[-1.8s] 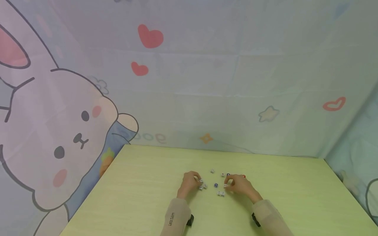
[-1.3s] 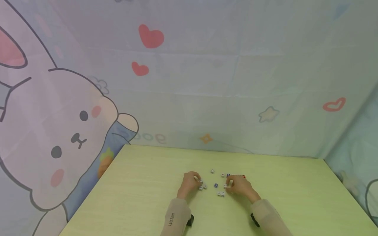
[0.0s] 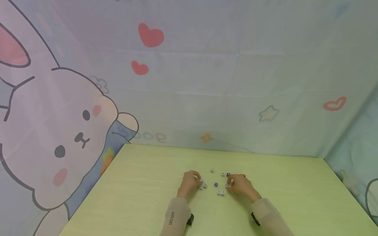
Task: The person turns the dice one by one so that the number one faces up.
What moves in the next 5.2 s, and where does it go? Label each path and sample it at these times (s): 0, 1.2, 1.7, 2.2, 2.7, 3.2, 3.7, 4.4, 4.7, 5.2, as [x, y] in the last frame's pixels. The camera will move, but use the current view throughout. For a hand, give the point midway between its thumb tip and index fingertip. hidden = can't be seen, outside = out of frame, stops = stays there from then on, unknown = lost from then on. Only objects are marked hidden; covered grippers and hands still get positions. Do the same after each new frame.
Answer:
white die: [227, 186] [228, 186] [227, 186] [229, 186] [230, 186] [240, 183] [239, 181] hidden hidden hidden
right hand: [224, 183] [224, 183] [224, 183] [224, 182] [226, 182] [235, 180] [235, 178] [230, 177] [220, 179] [214, 181]

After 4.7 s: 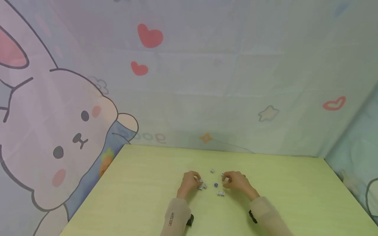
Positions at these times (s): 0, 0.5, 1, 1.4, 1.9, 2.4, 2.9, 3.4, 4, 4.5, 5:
right hand: [220, 179] [213, 181] [211, 182] [213, 182] stops

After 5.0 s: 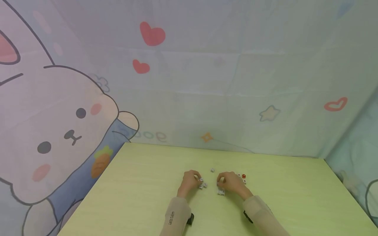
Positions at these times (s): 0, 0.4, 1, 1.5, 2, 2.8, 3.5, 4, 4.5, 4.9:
blue die: [219, 184] [218, 184] [219, 184] [220, 183] [220, 183] [222, 184] [222, 183] [231, 176] [233, 177] [235, 179]
right hand: [214, 179] [213, 180] [214, 180] [216, 181] [216, 181] [218, 182] [219, 181] [227, 174] [229, 175] [230, 177]

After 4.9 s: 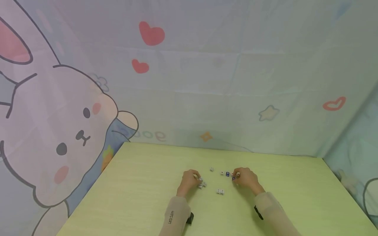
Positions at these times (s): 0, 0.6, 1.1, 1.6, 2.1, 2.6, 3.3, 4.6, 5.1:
right hand: [229, 176] [228, 176] [223, 184] [219, 188] stops

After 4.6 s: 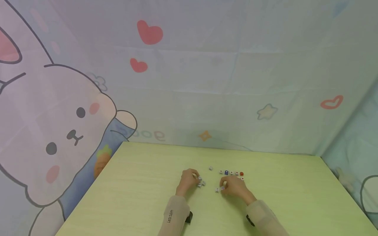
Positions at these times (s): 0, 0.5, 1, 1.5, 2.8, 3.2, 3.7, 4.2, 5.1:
white die: [221, 188] [221, 188] [223, 189] [221, 188] [223, 190] [229, 181] [228, 176] [227, 178] hidden
right hand: [218, 185] [218, 184] [218, 185] [217, 185] [219, 185] [224, 178] [223, 173] [223, 174] [212, 183]

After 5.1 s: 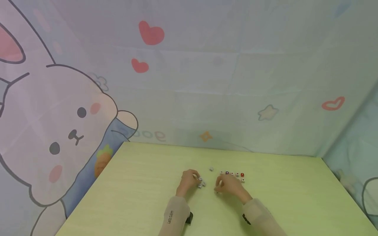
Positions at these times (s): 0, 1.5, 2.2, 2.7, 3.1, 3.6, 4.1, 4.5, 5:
white die: [217, 190] [218, 190] [218, 188] [225, 178] [223, 175] [222, 177] hidden hidden hidden
right hand: [213, 184] [214, 184] [215, 185] [221, 175] [219, 173] [219, 174] [211, 174] [203, 179] [202, 180]

